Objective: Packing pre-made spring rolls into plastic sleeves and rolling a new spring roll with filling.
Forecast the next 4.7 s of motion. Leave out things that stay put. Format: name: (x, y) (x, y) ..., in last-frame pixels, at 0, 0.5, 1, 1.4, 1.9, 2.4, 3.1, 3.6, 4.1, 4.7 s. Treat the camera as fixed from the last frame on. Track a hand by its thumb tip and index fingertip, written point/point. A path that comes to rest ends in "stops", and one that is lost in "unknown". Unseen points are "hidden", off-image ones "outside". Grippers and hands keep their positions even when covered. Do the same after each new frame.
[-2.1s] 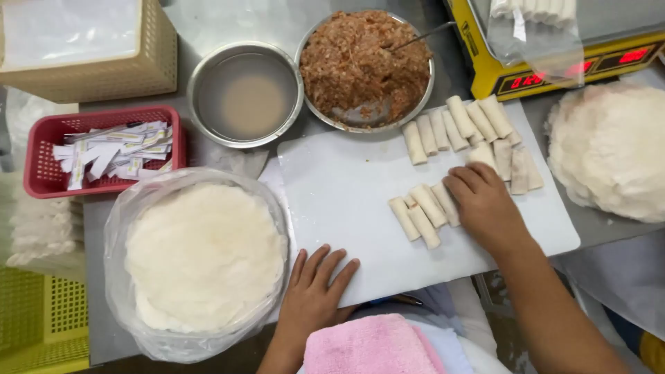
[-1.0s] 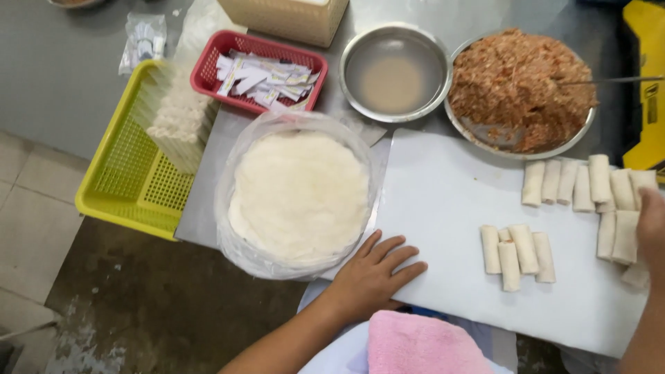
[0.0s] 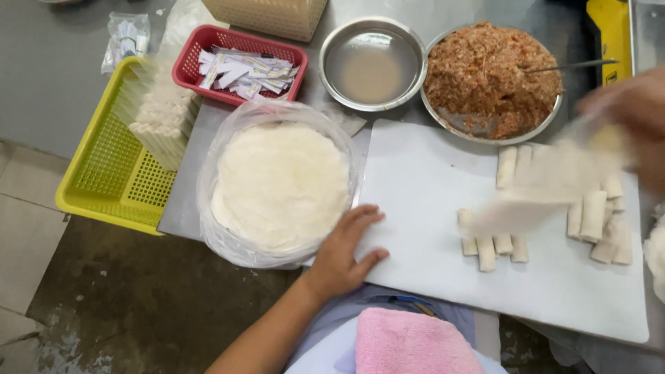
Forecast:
clear plastic sleeve with spring rolls: (545, 187) (429, 224) (403, 188) (392, 178) stops
spring roll: (468, 235) (468, 235) (468, 235) (472, 250) (476, 243) (458, 270) (456, 265) (456, 264) (455, 263) (457, 270)
spring roll: (486, 252) (486, 252) (484, 245) (483, 240) (499, 240) (484, 266) (466, 259) stops
spring roll: hidden hidden hidden hidden hidden (494, 239) (494, 239) (478, 243) (474, 251) (470, 248)
left hand: (385, 254)/(381, 217) (422, 223)/(419, 190) (389, 181)/(410, 158) (458, 256)/(467, 228) (458, 238)/(465, 219) (446, 255)/(452, 249) (450, 246)/(461, 235) (451, 255)/(459, 231) (450, 257)/(460, 234) (446, 254)/(458, 242)
right hand: (573, 129)/(558, 117) (448, 287)/(446, 274) (469, 255)/(492, 236) (474, 265)/(480, 247) (509, 258)/(521, 247) (494, 281)/(501, 270) (495, 272)/(490, 262) (484, 263)/(491, 254) (490, 265)/(482, 254) (450, 272)/(474, 241)

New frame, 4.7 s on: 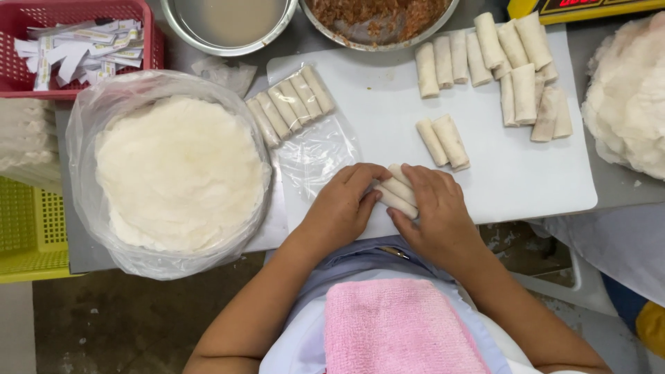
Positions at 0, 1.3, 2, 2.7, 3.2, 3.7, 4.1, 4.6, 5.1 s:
spring roll: (396, 203) (404, 201) (398, 196) (398, 196) (398, 196) (401, 197) (406, 192) (400, 192) (361, 240)
spring roll: (401, 190) (406, 186) (410, 186) (410, 186) (410, 186) (412, 188) (414, 182) (403, 181) (357, 229)
spring roll: (402, 176) (409, 173) (420, 178) (420, 178) (420, 178) (420, 178) (418, 171) (407, 169) (355, 218)
spring roll: (432, 142) (432, 142) (433, 169) (429, 167) (429, 167) (429, 167) (421, 159) (411, 158) (353, 206)
spring roll: hidden hidden (456, 143) (439, 157) (440, 158) (436, 156) (423, 146) (417, 147) (355, 192)
spring roll: (451, 141) (451, 141) (434, 145) (415, 110) (444, 138) (446, 144) (428, 132) (423, 136) (351, 180)
left hand: (379, 191)/(387, 174) (386, 178)/(386, 153) (412, 135)/(424, 126) (391, 110)/(402, 96) (421, 129)/(436, 121) (389, 194)/(406, 161) (401, 199)/(394, 172) (344, 176)/(352, 158) (312, 188)/(321, 175)
right hand: (392, 207)/(404, 166) (391, 203)/(411, 172) (444, 187)/(446, 181) (460, 165)/(459, 156) (468, 159)/(463, 154) (458, 153)/(457, 142) (410, 198)/(423, 136) (380, 202)/(405, 138) (349, 249)/(346, 202)

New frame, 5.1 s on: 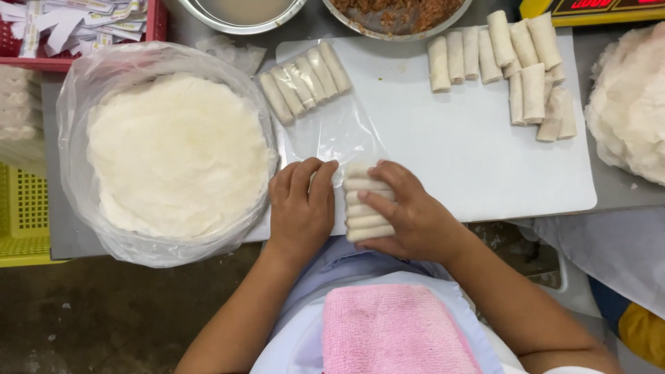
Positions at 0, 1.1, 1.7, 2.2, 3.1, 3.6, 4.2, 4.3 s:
clear plastic sleeve with spring rolls: (318, 109) (316, 113) (320, 115) (322, 119) (333, 121) stops
spring roll: (370, 233) hidden (335, 183) (317, 169) (326, 174) (321, 167) (310, 150) (311, 149)
spring roll: (367, 221) hidden (343, 175) (329, 166) (339, 164) (333, 159) (322, 143) (321, 142)
spring roll: (366, 210) hidden (353, 169) (342, 163) (350, 156) (344, 153) (334, 138) (334, 138)
spring roll: (364, 197) hidden (363, 162) (354, 161) (357, 147) (352, 142) (346, 134) (346, 135)
spring roll: (366, 184) hidden (374, 153) (368, 160) (365, 140) (361, 134) stops
spring roll: (363, 170) hidden (381, 145) (379, 160) (376, 132) (371, 123) (371, 132) (372, 132)
left hand: (323, 177)/(333, 164) (323, 187)/(321, 177) (320, 183)/(324, 176) (334, 199)/(331, 179) (344, 203)/(326, 171) (322, 194)/(324, 191) (319, 200)/(329, 186) (330, 202)/(337, 181)
right hand: (356, 242)/(358, 193) (327, 189)/(330, 155) (342, 210)/(367, 155) (392, 169)/(399, 144) (390, 171)/(398, 161) (334, 189)/(346, 143) (357, 170)/(367, 116) (369, 170)/(371, 119)

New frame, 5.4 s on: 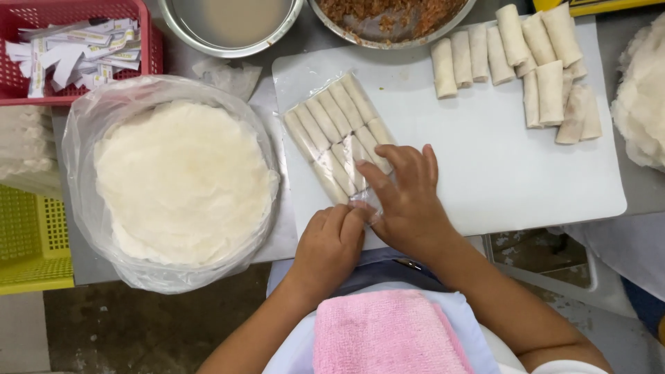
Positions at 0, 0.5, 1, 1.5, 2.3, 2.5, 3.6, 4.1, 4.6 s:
clear plastic sleeve with spring rolls: (341, 140) (339, 139) (338, 142) (341, 141) (367, 222) (208, 350) (5, 179) hidden hidden
left hand: (357, 218)/(360, 216) (347, 217)/(345, 214) (348, 228)/(358, 218) (360, 233)/(372, 226) (323, 252)/(321, 243) (172, 342)/(184, 332) outside unknown
right hand: (358, 196)/(362, 161) (364, 194)/(375, 143) (374, 189)/(383, 148) (381, 180)/(396, 136) (388, 207)/(375, 204) (366, 239)/(373, 214) (418, 219)/(414, 211) (413, 220)/(407, 210) (411, 217)/(404, 206)

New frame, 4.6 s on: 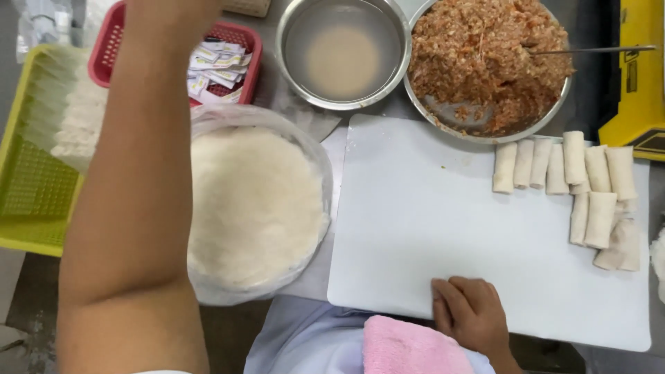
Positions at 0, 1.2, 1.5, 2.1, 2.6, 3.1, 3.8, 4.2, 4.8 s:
empty clear plastic sleeve: hidden (340, 230) (245, 204) stops
spring roll: (505, 167) (505, 167) (502, 164) (441, 257) (440, 269) (436, 272) (451, 280) (453, 278) hidden
spring roll: (524, 163) (524, 163) (505, 191) (467, 249) (451, 255) (451, 267) (466, 273) (467, 270) hidden
spring roll: (540, 163) (540, 163) (524, 191) (489, 253) (483, 251) (483, 256) hidden hidden hidden
spring roll: (574, 157) (574, 157) (574, 157) (574, 157) (574, 157) (574, 157) (574, 157) (507, 206) (536, 215)
right hand: (441, 294)/(438, 282) (523, 216)/(513, 213) (489, 178)/(521, 157) (472, 264)/(480, 239) (457, 278)/(457, 266) (475, 289)/(475, 278) (540, 216)/(550, 214) (519, 227)/(526, 196) (487, 289)/(477, 273)

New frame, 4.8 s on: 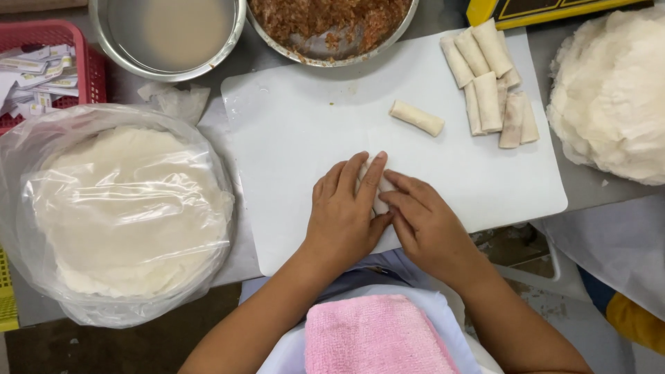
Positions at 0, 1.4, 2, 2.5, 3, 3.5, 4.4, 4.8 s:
empty clear plastic sleeve: (127, 206) (127, 206) (127, 206) (127, 206) (127, 206) (133, 206) (294, 167) (291, 162)
spring roll: hidden (345, 204) (369, 219) (349, 225) (357, 218) (408, 200) (392, 228) (379, 257)
spring roll: hidden (358, 198) (370, 206) (360, 210) (358, 203) (414, 188) (390, 214) (374, 244)
spring roll: hidden (370, 193) (372, 193) (359, 197) (389, 186) (416, 176) (389, 213) (377, 229)
spring roll: hidden (383, 187) (369, 181) (356, 184) (390, 174) (420, 164) (395, 189) (375, 215)
spring roll: (417, 117) (417, 117) (363, 167) (355, 169) (356, 168) (426, 151) (395, 175) (371, 204)
spring roll: (488, 102) (410, 166) (357, 155) (346, 159) (345, 158) (428, 144) (395, 167) (365, 198)
left hand: (393, 215)/(376, 157) (360, 235)/(341, 177) (386, 236)/(355, 162) (328, 184)/(325, 130) (341, 184)/(337, 138) (192, 220)/(189, 214) (325, 200)/(337, 188) (348, 204)/(352, 184)
right hand: (396, 205)/(382, 193) (417, 186)/(416, 171) (381, 156)/(371, 130) (354, 209)/(360, 146) (338, 221)/(333, 162) (395, 203)/(426, 147) (381, 246)/(367, 190) (367, 275)/(352, 226)

